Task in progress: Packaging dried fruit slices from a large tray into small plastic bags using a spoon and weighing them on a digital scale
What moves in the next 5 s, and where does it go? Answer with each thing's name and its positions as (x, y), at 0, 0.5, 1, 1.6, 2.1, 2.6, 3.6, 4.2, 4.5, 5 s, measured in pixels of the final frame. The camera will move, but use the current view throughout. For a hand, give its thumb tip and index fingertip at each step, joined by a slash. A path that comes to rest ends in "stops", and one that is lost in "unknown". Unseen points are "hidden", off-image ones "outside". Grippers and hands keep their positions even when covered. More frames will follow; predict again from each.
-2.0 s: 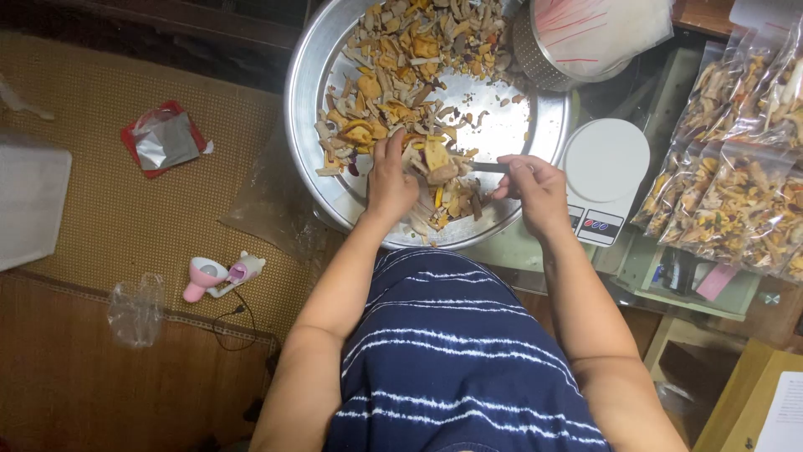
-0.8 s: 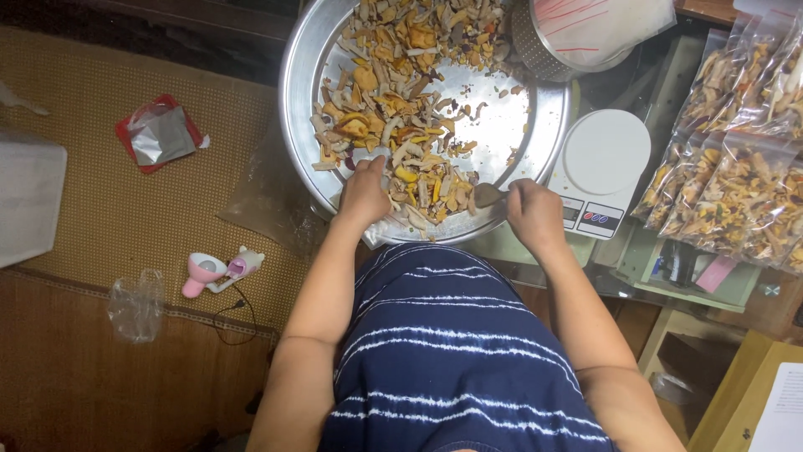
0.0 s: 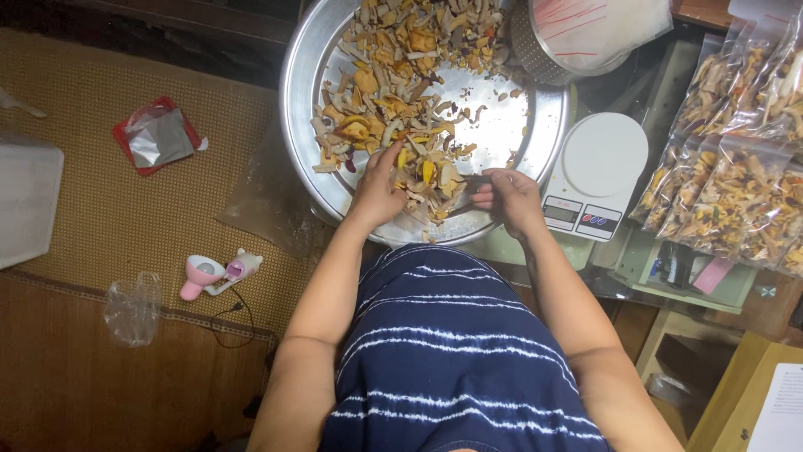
metal spoon: (470, 180) (478, 174) (461, 176) (482, 119) (447, 152) (421, 173) (459, 189) (456, 134) (405, 178) (428, 222)
small clear zip bag: (415, 213) (424, 209) (421, 197) (355, 191) (358, 194) (385, 197) (348, 199) (366, 195) (375, 196) (337, 196)
left hand: (398, 195)/(400, 143) (410, 179)/(400, 122) (394, 183)/(379, 121) (329, 201)/(306, 141) (336, 204)/(315, 146) (360, 192)/(344, 138) (325, 210)/(298, 157) (341, 206)/(319, 153) (350, 204)/(329, 152) (315, 213)/(280, 163)
right hand: (496, 173)/(486, 171) (501, 169)/(489, 167) (485, 189)/(476, 178) (501, 135)/(497, 124) (470, 144)/(461, 145) (446, 177)/(438, 168) (474, 170)/(473, 174) (491, 122)/(482, 123) (431, 183)/(420, 175) (446, 201)/(446, 204)

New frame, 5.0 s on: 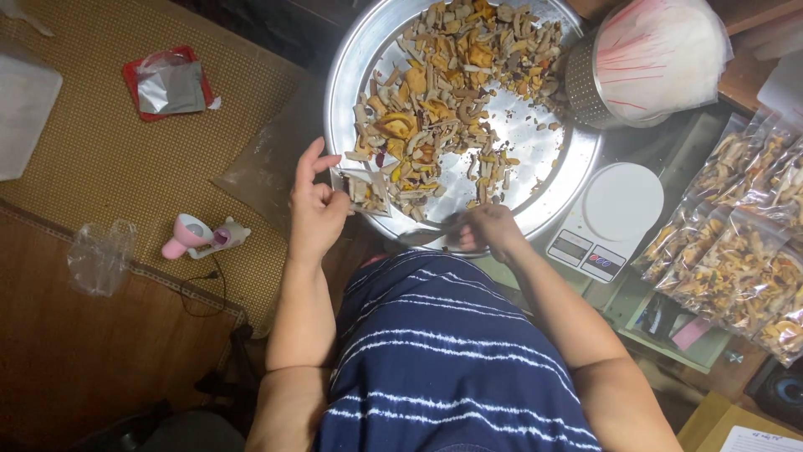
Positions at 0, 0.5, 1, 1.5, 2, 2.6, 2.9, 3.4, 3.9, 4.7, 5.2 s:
metal spoon: (440, 231) (454, 169) (488, 143) (470, 172) (485, 194) (482, 133) (490, 134) (487, 163) (486, 186) (455, 186) (438, 185)
small clear zip bag: (366, 187) (360, 196) (393, 193) (424, 184) (407, 189) (393, 195) (398, 195) (417, 187) (415, 166) (535, 215) (601, 196)
left hand: (340, 200)/(318, 142) (337, 203)/(314, 147) (369, 199)/(356, 143) (407, 184)/(399, 129) (387, 192)/(377, 138) (370, 205)/(358, 149) (378, 203)/(366, 148) (404, 188)/(395, 133) (387, 174)/(375, 122) (514, 207)/(557, 163) (493, 187)/(506, 152)
right hand: (463, 214)/(461, 217) (475, 158)/(468, 157) (518, 139)/(508, 138) (491, 176)/(485, 166) (519, 179)/(510, 180) (511, 133)/(504, 132) (522, 135)/(512, 133) (521, 165)/(513, 159) (519, 196)/(512, 189) (518, 240)/(560, 207) (613, 220)/(618, 211)

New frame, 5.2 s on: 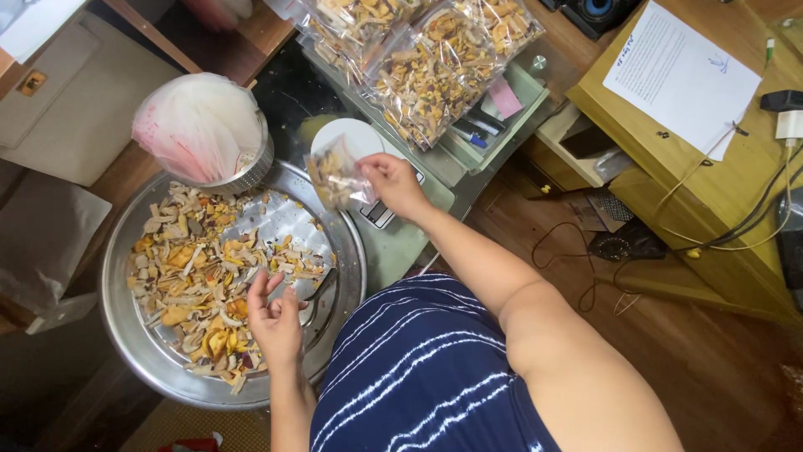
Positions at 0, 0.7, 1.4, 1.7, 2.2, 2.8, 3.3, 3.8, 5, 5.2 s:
small clear zip bag: (339, 176) (334, 160) (338, 157) (314, 184) (307, 295) (313, 288) (313, 291) (296, 294) (295, 287) (303, 301)
left hand: (290, 290)/(261, 272) (287, 312)/(260, 298) (294, 309)/(275, 295) (290, 309)/(269, 297) (284, 300)/(282, 280) (291, 288)/(287, 278) (295, 295)/(289, 284) (284, 300)/(279, 296) (300, 294)/(287, 283) (267, 300)/(275, 286)
right hand: (366, 167)/(358, 161) (395, 165)/(399, 162) (380, 171)/(383, 170) (334, 195)/(329, 195) (314, 268)/(311, 271) (311, 281)/(293, 241) (304, 282)/(289, 247) (293, 288)/(286, 259) (312, 293)/(311, 267) (317, 303)/(309, 281)

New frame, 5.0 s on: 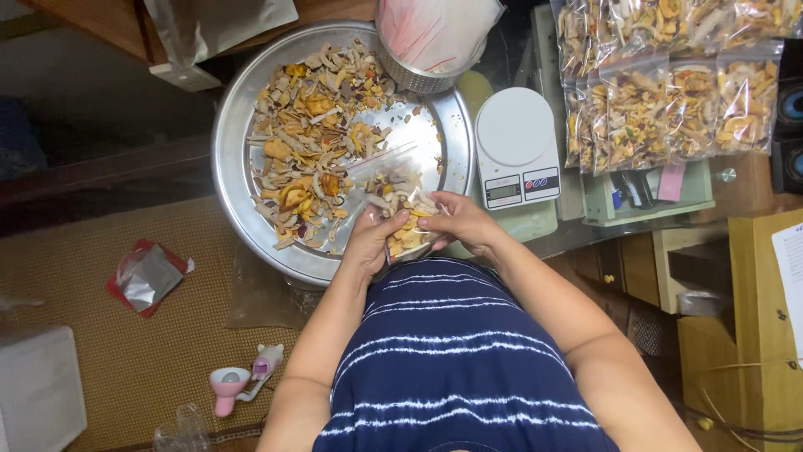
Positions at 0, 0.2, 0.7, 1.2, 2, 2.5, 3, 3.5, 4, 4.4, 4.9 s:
small clear zip bag: (399, 207) (396, 223) (418, 223) (684, 117) (732, 76) (574, 123) stops
pink plastic bowl: hidden hidden hidden hidden outside outside outside outside outside outside (304, 234)
left hand: (404, 216)/(395, 199) (375, 199)/(385, 193) (402, 205)/(409, 206) (432, 195)/(442, 189) (447, 183)/(454, 180) (409, 205)/(409, 202) (328, 230)/(331, 229) (258, 252)/(264, 240) (242, 256)/(250, 242) (98, 239)/(134, 205) (127, 203)/(190, 176)
right hand: (420, 223)/(423, 202) (419, 235)/(418, 211) (454, 228)/(451, 205) (705, 126)/(712, 112) (732, 106)/(753, 88) unknown

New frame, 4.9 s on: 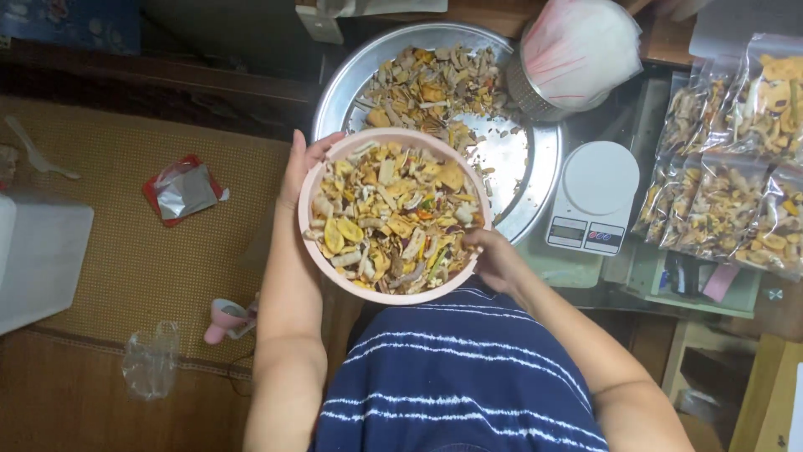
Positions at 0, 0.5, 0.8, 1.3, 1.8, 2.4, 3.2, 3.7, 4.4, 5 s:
pink plastic bowl: (394, 215) (391, 216) (390, 211) (390, 201) (383, 192) (374, 182) (366, 192) (379, 180) (408, 174) (364, 211)
left hand: (288, 135)/(339, 129) (304, 128)/(345, 145) (317, 102)/(350, 139) (354, 73)/(365, 125) (378, 51)/(380, 98) (396, 57)/(385, 84) (380, 64)/(369, 98) (400, 55)/(381, 85) (454, 53)/(416, 54) (356, 100)/(354, 108)
right hand: (464, 237)/(458, 219) (473, 206)/(475, 198) (474, 205)/(451, 206) (476, 200)/(448, 202) (475, 195)/(449, 197) (468, 192)/(426, 200) (463, 193)/(420, 213) (478, 191)/(434, 197) (493, 194)/(437, 193) (465, 197)/(417, 213)

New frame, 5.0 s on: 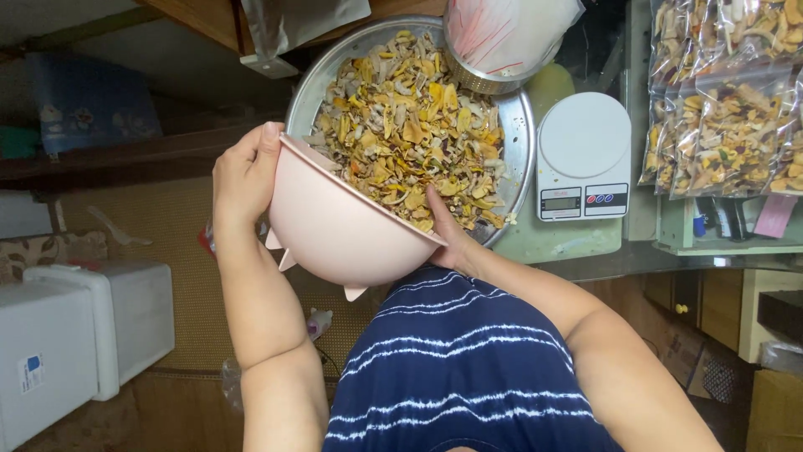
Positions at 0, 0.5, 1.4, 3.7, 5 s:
pink plastic bowl: (351, 216) (349, 232) (352, 230) hidden hidden
left hand: (269, 127)/(283, 131) (255, 158)/(275, 153) (235, 157)/(266, 146) outside (459, 272)/(463, 262)
right hand: (435, 182)/(398, 208) (439, 199)/(410, 221) (447, 192)/(426, 208) (594, 230)/(613, 225) (519, 236)/(524, 211)

